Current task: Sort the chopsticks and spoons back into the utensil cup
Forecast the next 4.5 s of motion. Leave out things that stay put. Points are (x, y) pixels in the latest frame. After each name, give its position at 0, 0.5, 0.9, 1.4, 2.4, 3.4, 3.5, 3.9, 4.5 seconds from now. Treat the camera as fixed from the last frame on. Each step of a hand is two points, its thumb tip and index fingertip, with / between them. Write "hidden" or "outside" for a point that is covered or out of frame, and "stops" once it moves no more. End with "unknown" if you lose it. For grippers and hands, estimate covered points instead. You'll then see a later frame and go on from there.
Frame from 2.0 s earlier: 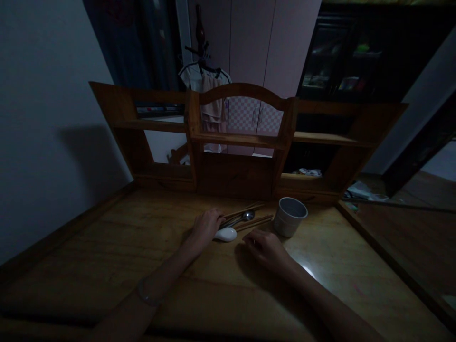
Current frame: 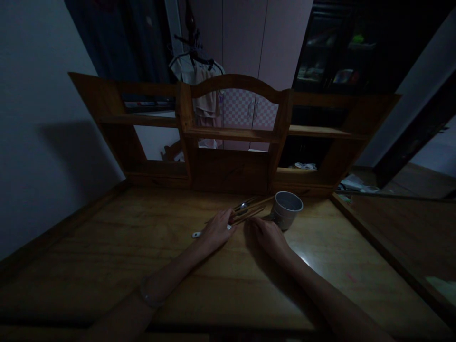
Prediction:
light wooden chopsticks: (248, 210) (247, 211) (246, 213) (240, 196) (257, 210) stops
left hand: (235, 226)/(234, 219) (231, 225)/(234, 219) (234, 226)/(233, 222) (221, 211)/(228, 207) (253, 228)/(256, 227) (255, 241)/(256, 243) (255, 241)/(256, 244) (256, 242)/(260, 243) (255, 241)/(261, 245)
right hand: (256, 226)/(249, 223) (252, 229)/(243, 222) (251, 228)/(244, 223) (252, 228)/(244, 225) (257, 222)/(258, 218) (256, 224)/(254, 217) (256, 224)/(254, 216) (257, 223)/(252, 223) (256, 223)/(252, 227)

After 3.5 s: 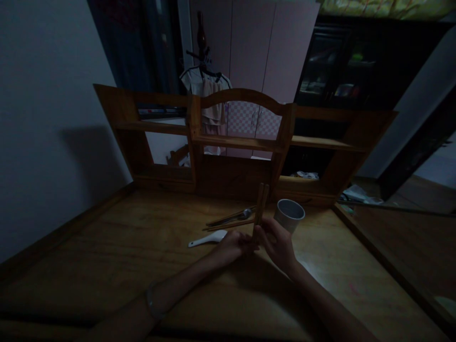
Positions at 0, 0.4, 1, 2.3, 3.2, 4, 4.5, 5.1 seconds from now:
right hand: (259, 231)/(256, 222) (260, 230)/(255, 229) (259, 229)/(255, 233) (259, 231)/(257, 233) (259, 231)/(258, 235) (262, 230)/(253, 219) (262, 229)/(253, 218) (263, 228)/(254, 226)

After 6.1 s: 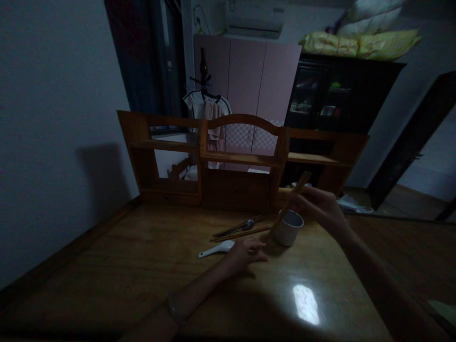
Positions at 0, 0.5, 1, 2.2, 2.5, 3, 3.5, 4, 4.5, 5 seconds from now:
light wooden chopsticks: (291, 202) (306, 186) (290, 207) stops
brown wooden chopsticks: hidden hidden hidden (249, 232) (249, 232) (249, 232) (247, 233) (247, 222) (247, 227) (238, 225)
left hand: (268, 261)/(267, 252) (268, 268)/(267, 263) (267, 263)/(266, 264) (241, 238)/(241, 234) (240, 236)/(240, 235) (238, 235)/(239, 235) (237, 236)/(238, 238) (237, 227)/(239, 225) (240, 230)/(241, 230) (232, 229)/(230, 227)
right hand: (294, 198)/(291, 199) (307, 184)/(308, 188) (293, 199)/(295, 202) (258, 242)/(252, 241) (255, 249)/(248, 247) stops

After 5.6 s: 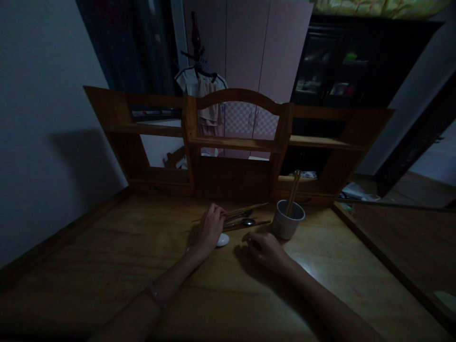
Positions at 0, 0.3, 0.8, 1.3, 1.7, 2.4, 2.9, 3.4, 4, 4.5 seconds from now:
brown wooden chopsticks: (234, 213) (255, 227) (264, 223) (253, 220) (254, 221) (267, 228) (262, 230) (267, 231) (270, 227) (271, 226)
light wooden chopsticks: hidden hidden hidden hidden hidden (230, 218) (230, 218) (230, 218) (234, 214) (231, 202)
left hand: (224, 216)/(226, 215) (236, 221)/(240, 219) (246, 232)/(247, 227) (240, 218)/(246, 218) (242, 219)/(245, 220) (258, 247)/(258, 245) (257, 242)/(257, 243) (242, 225)/(245, 228) (224, 218)/(225, 219) (222, 212)/(224, 210)
right hand: (250, 244)/(243, 242) (258, 228)/(254, 216) (267, 227)/(262, 227) (268, 226)/(262, 218) (276, 222)/(273, 205) (268, 234)/(264, 221) (265, 233)/(260, 223) (263, 234)/(262, 232) (266, 231)/(264, 228) (267, 231)/(265, 227)

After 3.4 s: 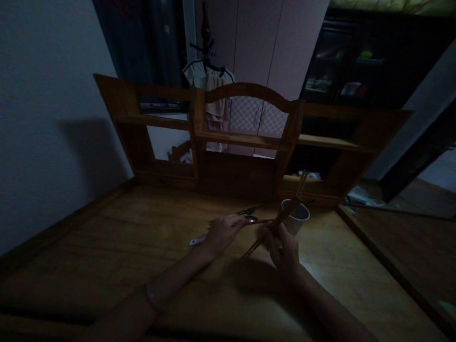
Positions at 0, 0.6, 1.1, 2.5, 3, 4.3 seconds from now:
brown wooden chopsticks: (272, 228) (274, 225) (275, 223) (251, 231) (245, 227) (268, 222)
light wooden chopsticks: (237, 213) (237, 210) (235, 198) (240, 196) (235, 191) (258, 199)
left hand: (245, 221)/(248, 224) (227, 213)/(227, 215) (225, 208)/(227, 206) (235, 207)/(238, 216) (231, 204)/(234, 211) (245, 215)/(246, 228)
right hand: (267, 232)/(266, 230) (270, 229)/(268, 225) (270, 228)/(269, 225) (257, 222)/(251, 225) (255, 230)/(250, 224) (271, 217)/(272, 216)

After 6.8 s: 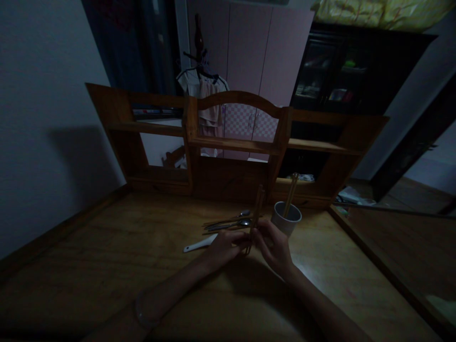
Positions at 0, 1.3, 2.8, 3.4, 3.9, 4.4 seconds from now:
brown wooden chopsticks: (256, 219) (257, 220) (260, 220) (260, 220) (257, 221) (347, 177)
light wooden chopsticks: (254, 218) (256, 219) (258, 219) (258, 219) (255, 220) (345, 176)
left hand: (251, 244)/(258, 240) (252, 246)/(257, 242) (248, 234)/(249, 245) (249, 236)/(251, 246) (244, 228)/(244, 239) (243, 228)/(245, 238)
right hand: (256, 234)/(253, 229) (257, 233)/(255, 230) (258, 232)/(257, 231) (258, 232)/(257, 232) (255, 232)/(254, 231) (337, 183)/(335, 185)

